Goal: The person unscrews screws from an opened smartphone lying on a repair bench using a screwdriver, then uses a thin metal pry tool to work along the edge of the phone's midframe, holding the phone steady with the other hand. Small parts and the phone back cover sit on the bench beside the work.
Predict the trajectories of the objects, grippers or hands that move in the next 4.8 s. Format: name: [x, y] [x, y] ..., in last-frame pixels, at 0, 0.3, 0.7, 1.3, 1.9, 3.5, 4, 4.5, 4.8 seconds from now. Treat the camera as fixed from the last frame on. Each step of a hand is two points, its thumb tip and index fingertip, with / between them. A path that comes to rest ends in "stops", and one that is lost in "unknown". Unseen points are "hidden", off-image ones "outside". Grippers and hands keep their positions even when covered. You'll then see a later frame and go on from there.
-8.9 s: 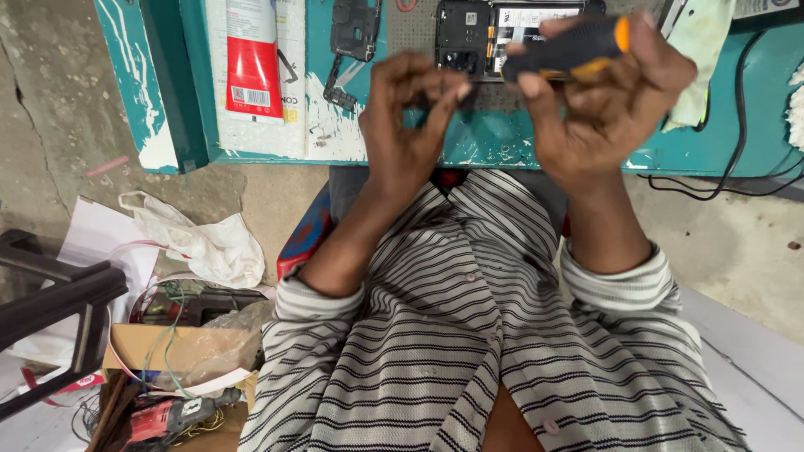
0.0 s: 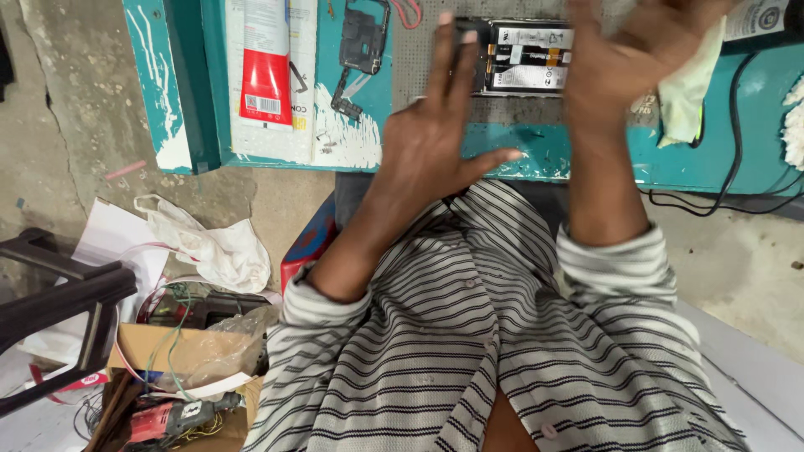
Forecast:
black and orange screwdriver: hidden [686, 95] [684, 98] [690, 100] [718, 93] [696, 105] [695, 107] [692, 110] [700, 108]
left hand: [512, 153]/[454, 44] [473, 134]/[422, 70] [500, 122]/[456, 45] [483, 78]/[484, 44] [501, 78]/[498, 45] unknown

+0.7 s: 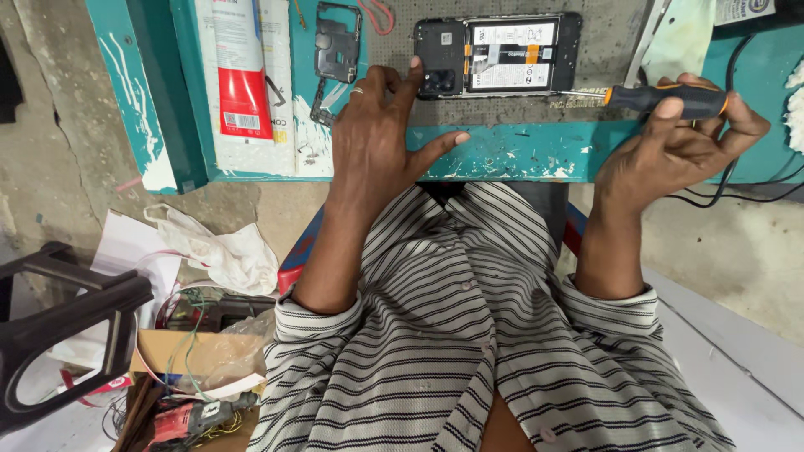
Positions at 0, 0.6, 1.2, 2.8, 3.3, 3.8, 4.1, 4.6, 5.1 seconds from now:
black and orange screwdriver: [653, 99] [661, 101] [690, 92] [669, 104] [668, 107] [665, 110] [671, 108] [687, 136] [654, 141]
left hand: [464, 134]/[414, 59] [446, 89]/[443, 56] [465, 87]/[458, 55] unknown
right hand: [665, 100]/[719, 103] [672, 100]/[729, 105] [700, 94]/[762, 99] [674, 108]/[745, 110] [674, 111]/[745, 113] [673, 113]/[739, 116] [673, 111]/[737, 114] [690, 151]/[750, 142] [633, 150]/[699, 155]

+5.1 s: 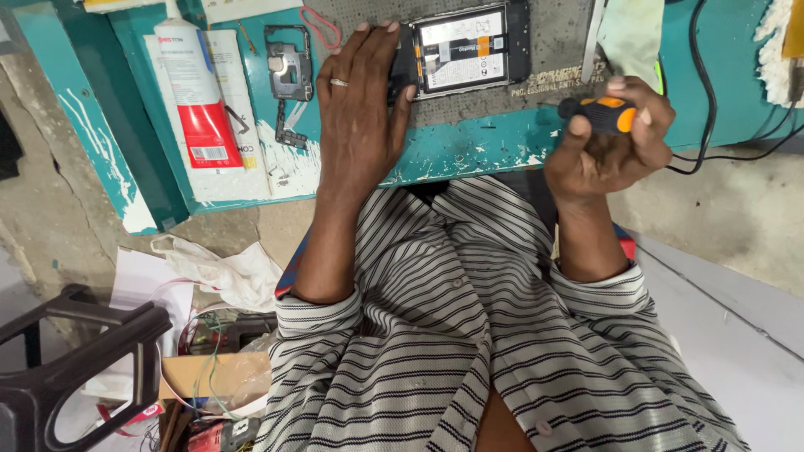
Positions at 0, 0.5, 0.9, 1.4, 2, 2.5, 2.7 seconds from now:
black and orange screwdriver: [595, 113] [666, 63] [656, 60] [664, 69] [646, 100] [640, 100] [650, 120]
left hand: [410, 84]/[390, 30] [395, 85]/[364, 37] [363, 79]/[333, 35] [334, 81]/[313, 51] [329, 94]/[276, 64] [323, 90]/[277, 72] [328, 85]/[281, 69]
right hand: [578, 124]/[639, 120] [644, 70]/[707, 31] [642, 59]/[665, 41] [650, 79]/[672, 59] [617, 90]/[652, 73] [616, 94]/[649, 65] [639, 132]/[671, 81]

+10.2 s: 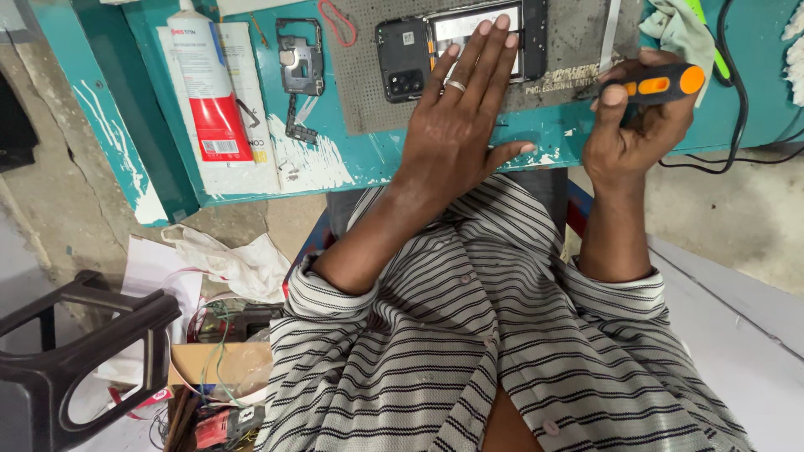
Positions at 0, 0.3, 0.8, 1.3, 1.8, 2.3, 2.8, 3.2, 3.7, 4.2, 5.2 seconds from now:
red and white glue tube: [207, 89] [207, 89] [207, 89] [207, 89] [207, 89] [207, 89] [207, 89] [182, 79] [162, 106] stops
left hand: [538, 150]/[508, 43] [542, 146]/[496, 42] [545, 157]/[495, 43] [555, 138]/[504, 27] [469, 138]/[423, 49] [353, 115]/[323, 94] [280, 91]/[239, 77] [213, 87]/[145, 67] [242, 88]/[190, 70] [266, 84]/[246, 77] [288, 100]/[277, 92]
right hand: [614, 87]/[644, 57] [613, 86]/[643, 56] [611, 89]/[642, 57] [610, 91]/[639, 62] [614, 90]/[647, 60] [625, 83]/[661, 52] [621, 85]/[655, 54] stops

